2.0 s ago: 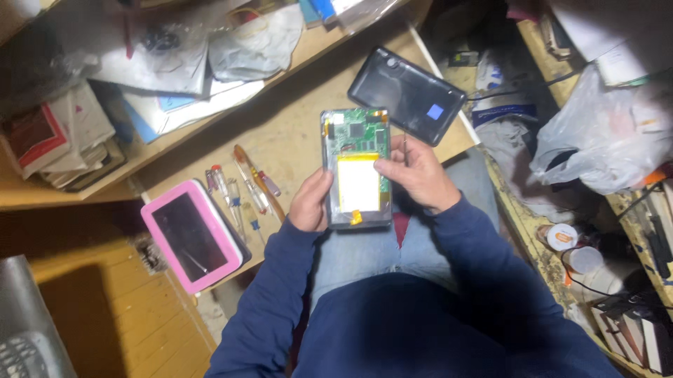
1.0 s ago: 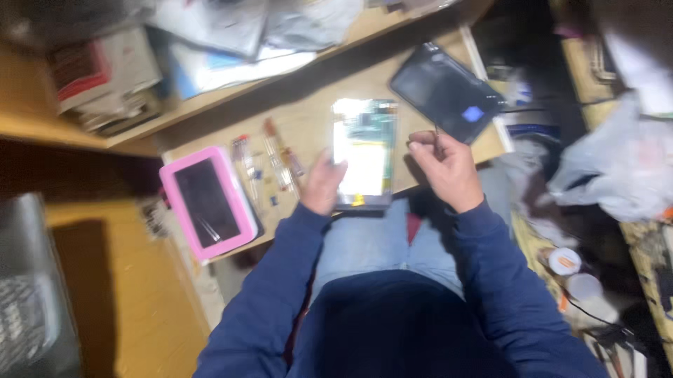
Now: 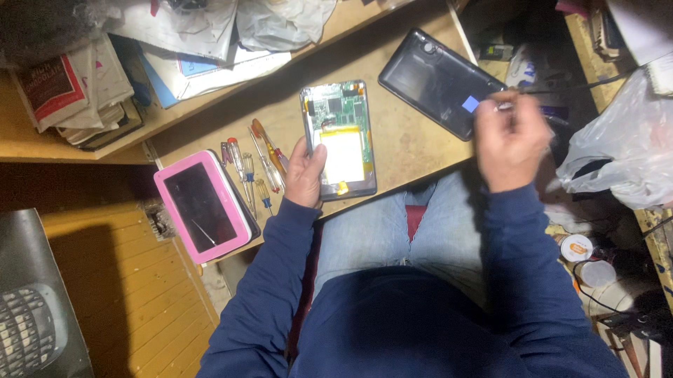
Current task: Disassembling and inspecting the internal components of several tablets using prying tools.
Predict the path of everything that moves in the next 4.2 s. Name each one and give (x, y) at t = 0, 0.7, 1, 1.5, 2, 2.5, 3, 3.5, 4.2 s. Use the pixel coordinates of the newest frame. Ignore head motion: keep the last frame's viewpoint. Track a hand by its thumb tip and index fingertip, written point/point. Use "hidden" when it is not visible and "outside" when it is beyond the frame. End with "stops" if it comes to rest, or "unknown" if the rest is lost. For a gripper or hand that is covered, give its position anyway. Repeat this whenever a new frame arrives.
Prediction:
metal prying tool: (505, 107) (388, 156) (394, 153) (405, 146) (387, 147) (375, 163) (379, 161) (376, 159) hidden
left hand: (323, 149)/(325, 131) (333, 149)/(332, 135) (332, 150)/(332, 135) (334, 148)/(335, 128) (330, 160)/(315, 144) (346, 174)/(321, 147) (347, 173)/(320, 145) (349, 179)/(323, 144) (348, 191)/(320, 161)
right hand: (492, 106)/(492, 103) (364, 168)/(372, 149) (364, 161)/(369, 150) (374, 153)/(378, 144) (363, 157)/(366, 148) (360, 163)/(363, 160) (367, 173)/(375, 151) (363, 182)/(374, 147) (363, 179)/(374, 147)

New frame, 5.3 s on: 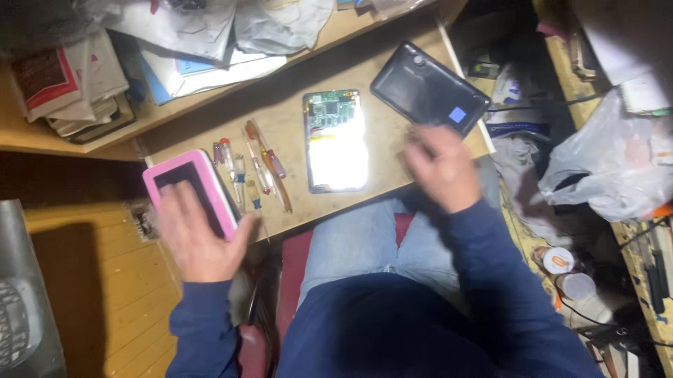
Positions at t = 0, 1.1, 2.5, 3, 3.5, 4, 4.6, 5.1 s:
opened tablet with exposed circuit board and battery: (335, 142) (336, 148) (325, 156) (325, 156) (325, 156) (328, 154) (332, 153) (328, 158)
metal prying tool: (421, 143) (421, 134) (381, 123) stops
purple and red screwdriver: (273, 161) (273, 161) (273, 161) (273, 161) (274, 147) (389, 134) (394, 102) (390, 101)
wooden-handled paintbrush: (267, 163) (267, 163) (267, 163) (249, 158) (236, 168) (244, 169) stops
left hand: (255, 215)/(182, 180) (354, 192)/(317, 139) (272, 194)/(263, 203) (271, 187)/(259, 200) (258, 192)/(245, 206) (346, 175)/(299, 141) (342, 192)/(324, 124) (339, 188)/(324, 133)
right hand: (406, 148)/(411, 132) (429, 127)/(426, 116) (356, 163)/(362, 161) (288, 176)/(293, 171) (274, 156)/(288, 161) (391, 145)/(395, 131) (400, 100)/(402, 83) (396, 93)/(401, 79)

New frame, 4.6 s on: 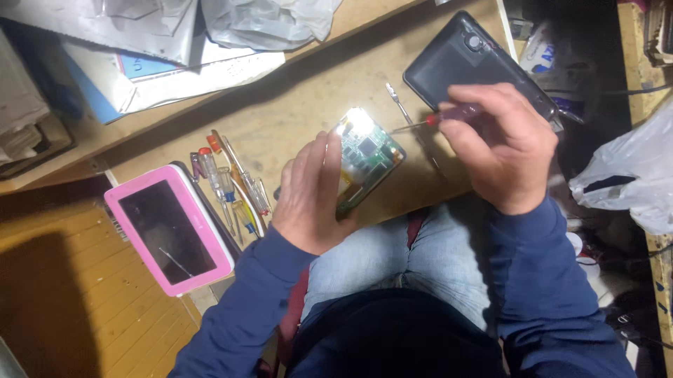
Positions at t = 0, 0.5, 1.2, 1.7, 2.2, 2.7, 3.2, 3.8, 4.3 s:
opened tablet with exposed circuit board and battery: (345, 163) (340, 174) (333, 213) (338, 176) (336, 167) (335, 168) (335, 169) (333, 168) (340, 175)
purple and red screwdriver: (440, 118) (437, 119) (430, 160) (462, 144) (416, 136) (410, 134) (411, 134) (431, 132) (468, 141)
left hand: (357, 212)/(337, 133) (355, 213)/(339, 150) (377, 243)/(383, 232) (364, 204)/(363, 187) (365, 198)/(353, 175) (361, 199)/(350, 176) (360, 201)/(348, 178) (365, 204)/(352, 173) (368, 203)/(326, 137)
right hand: (446, 112)/(453, 92) (447, 112)/(452, 86) (449, 158)/(434, 134) (474, 146)/(486, 123) (420, 139)/(430, 117) (415, 136)/(423, 113) (420, 136)/(429, 111) (439, 131)/(451, 108) (482, 140)/(499, 122)

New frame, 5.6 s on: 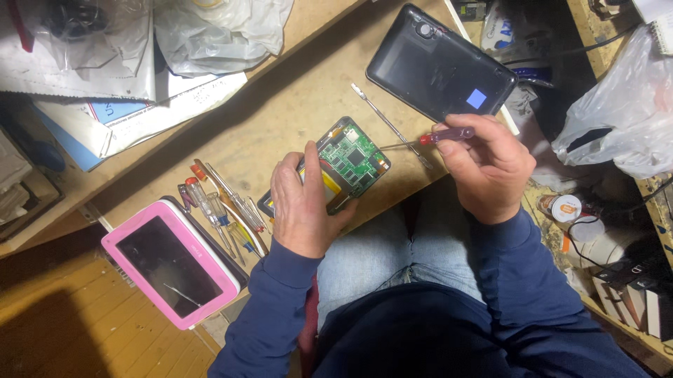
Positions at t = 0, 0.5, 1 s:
purple and red screwdriver: (431, 139) (427, 136) (387, 141)
left hand: (351, 204)/(310, 145) (355, 203)/(310, 140) (370, 260)/(332, 206)
right hand: (441, 138)/(453, 118) (435, 138)/(445, 123) (401, 162)/(387, 155)

